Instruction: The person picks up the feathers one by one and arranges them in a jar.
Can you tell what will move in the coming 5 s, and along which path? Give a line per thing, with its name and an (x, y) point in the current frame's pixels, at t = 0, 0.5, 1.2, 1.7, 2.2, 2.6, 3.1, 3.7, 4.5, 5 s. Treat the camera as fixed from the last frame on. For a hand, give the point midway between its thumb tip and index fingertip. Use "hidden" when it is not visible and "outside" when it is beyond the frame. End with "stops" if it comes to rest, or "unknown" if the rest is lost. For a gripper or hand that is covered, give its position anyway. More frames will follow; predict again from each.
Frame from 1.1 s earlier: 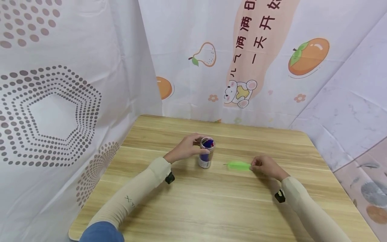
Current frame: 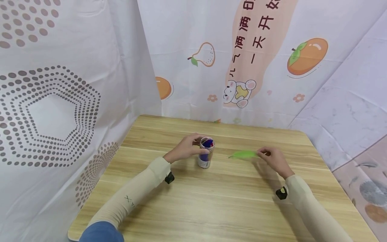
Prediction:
green feather: (244, 155) (243, 149) (241, 146) (239, 143) (237, 139) (235, 138) (232, 135) (223, 136) (212, 142) (206, 146)
right hand: (257, 154) (258, 149) (255, 145) (254, 143) (253, 139) (252, 137) (248, 134) (237, 134) (219, 138) (208, 142)

